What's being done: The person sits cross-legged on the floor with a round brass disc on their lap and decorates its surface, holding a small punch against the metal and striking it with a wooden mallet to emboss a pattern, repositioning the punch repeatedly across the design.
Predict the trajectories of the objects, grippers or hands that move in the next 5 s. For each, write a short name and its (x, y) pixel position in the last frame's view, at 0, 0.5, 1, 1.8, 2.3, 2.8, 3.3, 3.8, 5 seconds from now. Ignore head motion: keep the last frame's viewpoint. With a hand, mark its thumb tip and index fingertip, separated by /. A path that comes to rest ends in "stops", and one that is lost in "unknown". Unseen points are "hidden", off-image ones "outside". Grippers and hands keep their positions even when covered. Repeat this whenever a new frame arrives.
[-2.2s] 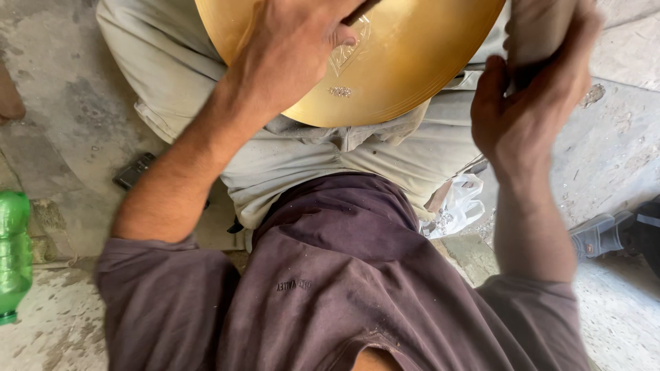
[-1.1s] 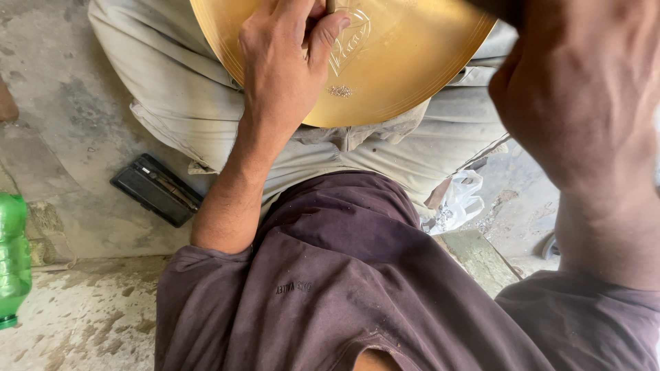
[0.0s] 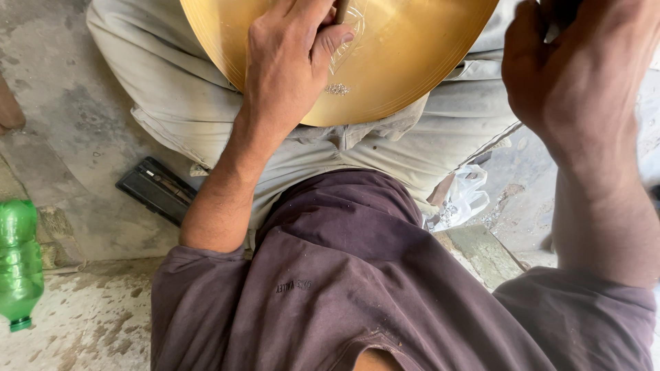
small metal punch: (340, 12) (372, 19) (390, 32) (359, 16) (310, 24) (324, 17) (227, 44) outside outside
wooden mallet stick: (557, 12) (490, 32) (481, 67) (511, 39) (500, 13) (497, 10) (546, 35) (532, 42) outside
left hand: (350, 32)/outside (356, 38)/(368, 10) (351, 36)/(391, 22) (347, 33)/(360, 5) (332, 34)/(313, 12) (337, 26)/(318, 12) (258, 61)/(242, 44) outside outside
right hand: (560, 25)/(550, 4) (521, 58)/(536, 16) (481, 113)/(508, 78) (503, 65)/(534, 23) (537, 25)/(513, 5) (560, 38)/outside (494, 92)/(525, 82) (489, 80)/(516, 69) outside

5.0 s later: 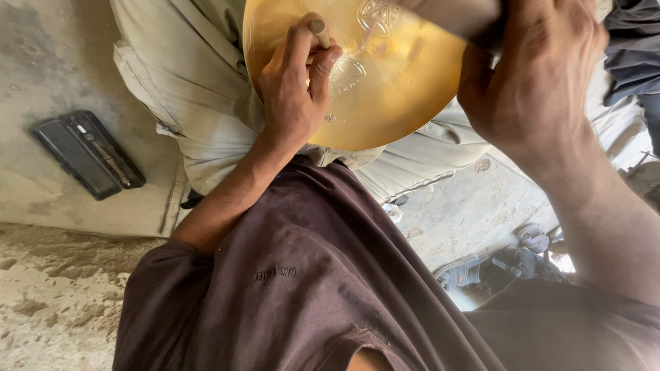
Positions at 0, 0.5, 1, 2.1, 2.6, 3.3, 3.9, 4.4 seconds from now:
small metal punch: (324, 38) (325, 39) (325, 40) (326, 39) (325, 37) (326, 36) (335, 42) (355, 48)
wooden mallet stick: (474, 19) (473, 18) (489, 15) (469, 20) (471, 20) (449, 28) (475, 59) (533, 64)
left hand: (337, 45)/(324, 29) (339, 46)/(326, 31) (338, 47)/(326, 32) (342, 46)/(329, 35) (342, 46)/(328, 35) (341, 44)/(328, 33) (351, 54)/(339, 32) (370, 59)/(357, 37)
right hand: (519, 40)/outside (529, 11)/outside (533, 28)/(514, 5) (534, 22)/(509, 2) (540, 19)/outside (541, 35)/(505, 1) (542, 79)/(523, 44) (541, 65)/(537, 38)

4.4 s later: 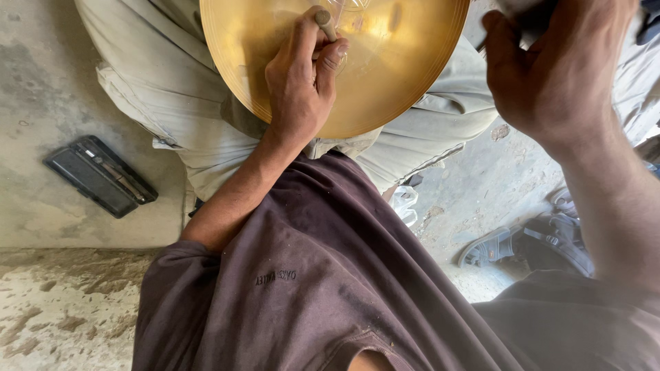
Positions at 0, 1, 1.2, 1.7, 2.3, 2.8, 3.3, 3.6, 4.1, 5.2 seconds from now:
small metal punch: (329, 32) (333, 44) (334, 35) (336, 35) (336, 35) (373, 40) (381, 47) (381, 49) (381, 49) (388, 53)
wooden mallet stick: (531, 14) (447, 14) (522, 16) (522, 16) (459, 23) (506, 82) (515, 95) (519, 99) (491, 81) (516, 99)
left hand: (347, 41)/(329, 19) (350, 46)/(335, 21) (348, 46)/(333, 21) (349, 45)/(336, 18) (350, 46)/(337, 26) (377, 62)/(379, 26) (380, 68)/(383, 41) (382, 69)/(385, 39) (381, 71)/(382, 44) (387, 73)/(392, 43)
right hand: (543, 14)/outside outside/(520, 10) (521, 6)/(510, 29) (520, 10)/(514, 31) (564, 19)/(535, 13) (488, 109)/(519, 85) (482, 97)/(509, 75) (494, 90)/(537, 73) (498, 85)/(510, 72) (488, 100)/(517, 73)

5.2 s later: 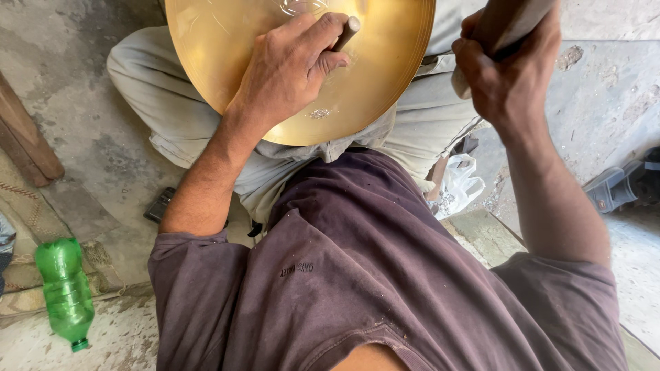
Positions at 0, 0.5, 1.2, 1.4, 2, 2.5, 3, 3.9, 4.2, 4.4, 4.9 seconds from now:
small metal punch: (343, 38) (345, 39) (346, 38) (347, 39) (345, 42) (307, 28) (226, 127) (331, 45) (335, 40) stops
wooden mallet stick: (507, 27) (513, 25) (517, 30) (501, 26) (447, 45) (449, 63) (480, 86) (470, 57) (444, 45) (447, 39) (461, 38)
left hand: (351, 57)/(343, 27) (352, 57)/(346, 28) (354, 58)/(348, 25) (351, 58)/(348, 25) (355, 55)/(351, 26) (326, 45)/(316, 32) (246, 126)/(226, 113) (345, 60)/(329, 41) (348, 56)/(337, 30) stops
right hand: (478, 40)/outside (478, 36)/outside (484, 41)/outside (498, 32)/(507, 1) (486, 60)/(490, 11) (471, 93)/(480, 75) (453, 104)/(457, 103) (436, 74)/(466, 37) (427, 54)/(449, 32) (428, 42)/(452, 22) (434, 28)/(454, 32)

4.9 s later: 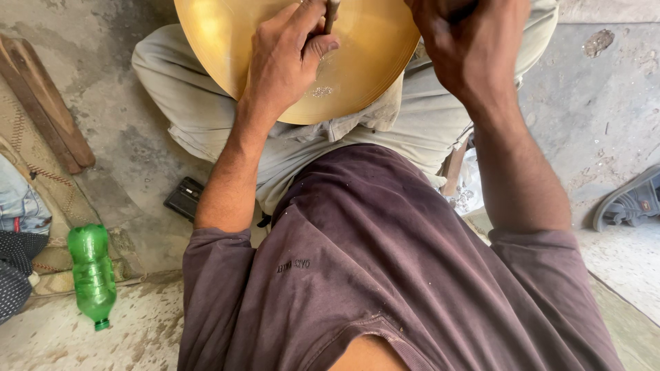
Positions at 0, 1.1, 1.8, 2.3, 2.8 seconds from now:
wooden mallet stick: (454, 9) (447, 15) (429, 20) (433, 24) (439, 24)
right hand: (426, 2)/(446, 4) (443, 14)/(454, 1) (416, 34)/(440, 5) (425, 33)/(446, 5) (413, 35)/(439, 4)

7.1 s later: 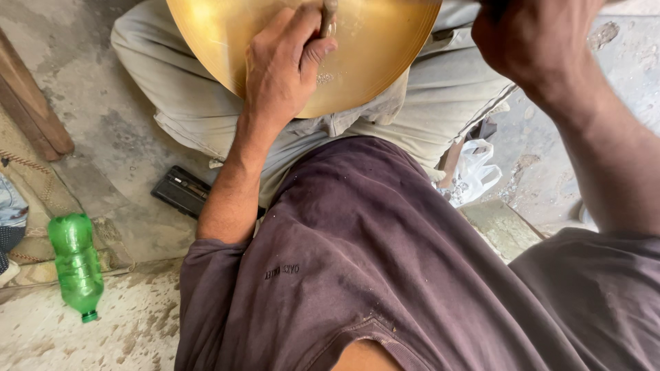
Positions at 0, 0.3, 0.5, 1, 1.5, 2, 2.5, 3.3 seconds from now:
small metal punch: (328, 21) (327, 22) (328, 25) (206, 56) (265, 13) (294, 1) outside outside
wooden mallet stick: (487, 5) (479, 12) (470, 19) (510, 31) (513, 18) outside outside outside
left hand: (339, 37)/(324, 15) (337, 40)/(322, 23) (336, 42)/(322, 23) (245, 58)/(223, 46) (283, 12)/(267, 1) (311, 3)/outside (313, 2)/outside (316, 4)/outside
right hand: outside/(488, 10) (516, 7)/(500, 9) (518, 22)/(493, 5) (481, 67)/(506, 43) (479, 84)/(508, 37) outside outside outside

